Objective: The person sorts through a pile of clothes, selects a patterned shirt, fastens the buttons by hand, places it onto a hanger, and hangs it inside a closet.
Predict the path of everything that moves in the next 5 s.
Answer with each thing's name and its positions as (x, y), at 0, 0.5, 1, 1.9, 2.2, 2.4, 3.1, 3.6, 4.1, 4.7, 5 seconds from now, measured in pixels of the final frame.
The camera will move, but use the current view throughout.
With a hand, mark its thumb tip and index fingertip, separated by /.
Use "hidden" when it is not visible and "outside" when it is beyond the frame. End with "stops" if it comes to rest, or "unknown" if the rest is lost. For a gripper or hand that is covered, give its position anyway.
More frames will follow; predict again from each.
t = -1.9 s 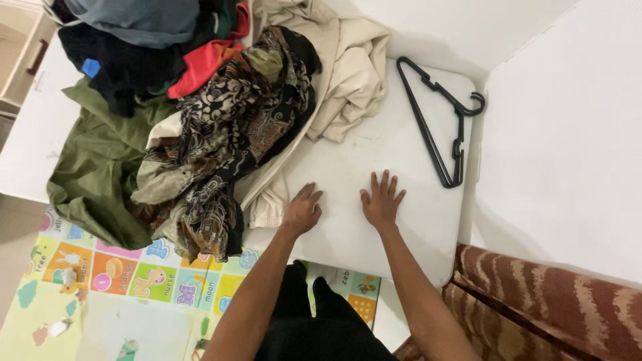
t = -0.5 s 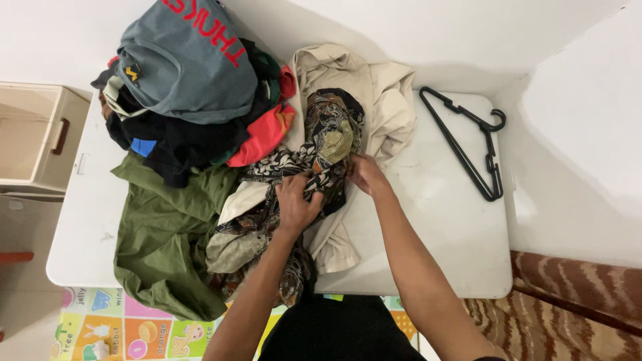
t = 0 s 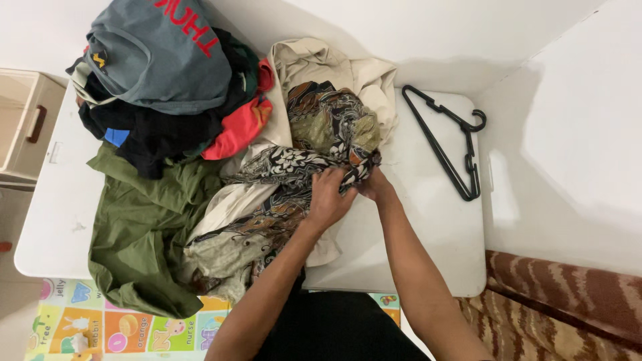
patterned batik shirt: (306, 180) (352, 181) (343, 186) (404, 210) (394, 219) (400, 213) (421, 196) (422, 187) (419, 174) stops
beige jacket: (321, 75) (321, 75) (321, 75) (321, 75) (321, 75) (321, 75) (321, 75) (321, 75) (321, 75) (309, 95) (315, 95)
left hand: (351, 189)/(347, 174) (428, 185)/(431, 175) (326, 143)/(319, 131) (380, 189)/(365, 175) (374, 210)/(357, 189) (373, 185)/(367, 173) (392, 197)/(374, 169) (321, 199)/(314, 190) (315, 149)/(308, 133) (298, 132)/(292, 109) (315, 130)/(316, 111)
right hand: (363, 153)/(347, 158) (376, 169)/(361, 167) (414, 164)/(401, 162) (469, 163)/(470, 166) (431, 192)/(449, 181) (443, 175)/(455, 168) (404, 152)/(411, 137) (385, 169)/(392, 160) (374, 122)/(384, 114) (329, 116)/(355, 105) (327, 122)/(346, 105)

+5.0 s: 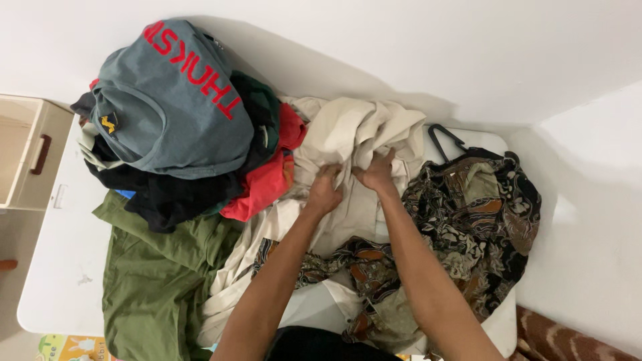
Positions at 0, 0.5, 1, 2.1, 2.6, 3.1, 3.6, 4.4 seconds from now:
patterned batik shirt: (456, 241) (456, 241) (456, 241) (456, 241) (456, 241) (456, 241) (436, 240) (428, 233)
beige jacket: (346, 165) (345, 167) (350, 168) (203, 137) (220, 139) (181, 154) stops
left hand: (339, 185)/(341, 164) (337, 167)/(313, 134) (333, 169)/(327, 147) (45, 75)/outside (152, 109)/(99, 90) (313, 138)/(316, 111) (403, 226)/(386, 206) (375, 177)/(353, 171)
right hand: (350, 170)/(370, 151) (352, 156)/(404, 131) (374, 156)/(378, 147) unknown

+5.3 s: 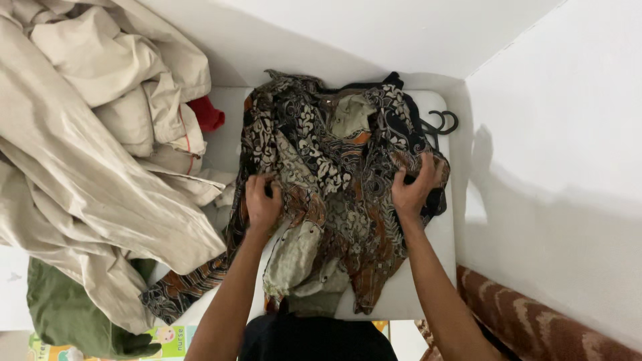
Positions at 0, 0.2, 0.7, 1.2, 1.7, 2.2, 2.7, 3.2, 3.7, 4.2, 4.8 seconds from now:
patterned batik shirt: (336, 186) (339, 190) (323, 219) (313, 243) (303, 291) (303, 297) (299, 281) (303, 286) (302, 273) (300, 254) (308, 250)
left hand: (274, 183)/(269, 176) (285, 212)/(267, 200) (251, 233)/(244, 228) (259, 277)/(238, 262) (173, 270)/(165, 266) (203, 293)/(201, 277) (298, 334)/(288, 305) (283, 325)/(284, 317) (301, 290)/(303, 277) (301, 282)/(290, 268) (308, 278)/(296, 266)
right hand: (402, 168)/(424, 153) (406, 206)/(431, 197) (399, 240)/(424, 236) (383, 284)/(395, 280) (439, 303)/(455, 298) (436, 304)/(446, 304) (337, 311)/(354, 289) (350, 300)/(373, 278) (347, 320)/(347, 300) (350, 293)/(355, 282) (349, 288)/(352, 285)

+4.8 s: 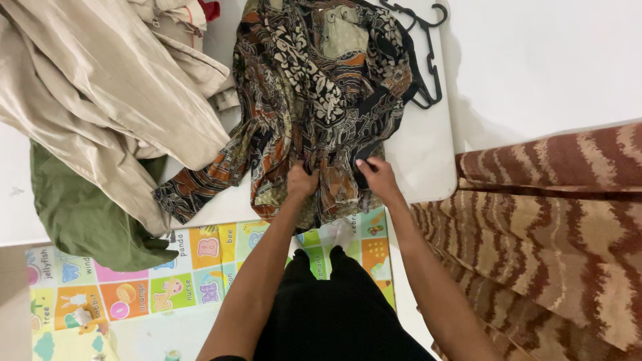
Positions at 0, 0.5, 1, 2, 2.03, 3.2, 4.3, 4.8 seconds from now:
left hand: (316, 169)/(303, 163) (339, 166)/(336, 145) (335, 168)/(334, 160) (341, 168)/(341, 166) (341, 168)/(342, 166) (341, 168)/(339, 164) (334, 171)/(330, 169) (330, 172)/(334, 173)
right hand: (358, 163)/(360, 164) (368, 153)/(367, 156) (344, 162)/(343, 159) (356, 165)/(356, 168) (353, 165)/(355, 169) (344, 176)/(347, 178) (343, 171)/(341, 170) (339, 164)/(342, 165)

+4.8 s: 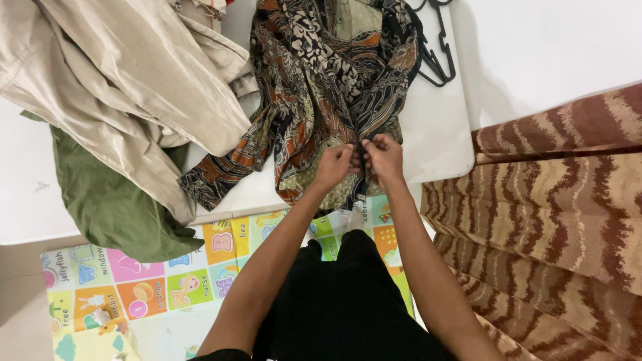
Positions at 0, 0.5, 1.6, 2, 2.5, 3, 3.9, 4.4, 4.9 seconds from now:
left hand: (355, 149)/(359, 152) (322, 128)/(321, 127) (362, 127)/(361, 127) (363, 128)/(361, 128) (359, 128)/(358, 128) (364, 130)/(362, 131) (360, 146)/(357, 143) (352, 132)/(351, 128) (361, 97)/(348, 98)
right hand: (364, 141)/(367, 142) (384, 137)/(383, 141) (369, 131)/(369, 134) (368, 128)/(367, 130) (373, 130)/(366, 130) (367, 131)/(368, 135) (370, 124)/(365, 128) (384, 130)/(384, 129) (390, 130)/(388, 124)

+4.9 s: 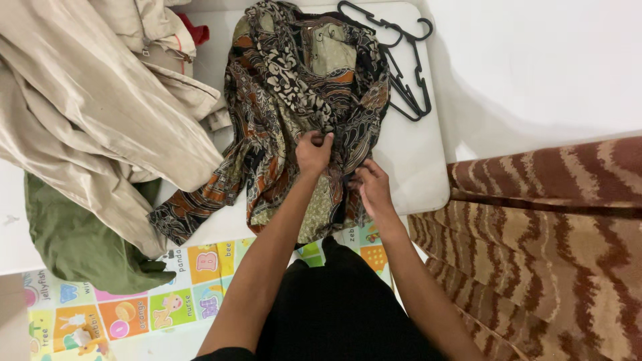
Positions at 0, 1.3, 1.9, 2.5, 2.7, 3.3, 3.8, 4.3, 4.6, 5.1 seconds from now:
patterned batik shirt: (304, 120) (307, 112) (304, 109) (301, 113) (301, 112) stops
left hand: (330, 135)/(319, 134) (332, 135)/(326, 128) (330, 132)/(328, 131) (320, 127)/(317, 128) (326, 126)/(324, 127) (341, 120)/(342, 123) (340, 119)/(341, 123) stops
right hand: (358, 170)/(356, 163) (359, 138)/(357, 143) (353, 134)/(359, 136) (371, 122)/(369, 126) (362, 122)/(362, 123) (355, 121)/(353, 118) (352, 120)/(352, 117) stops

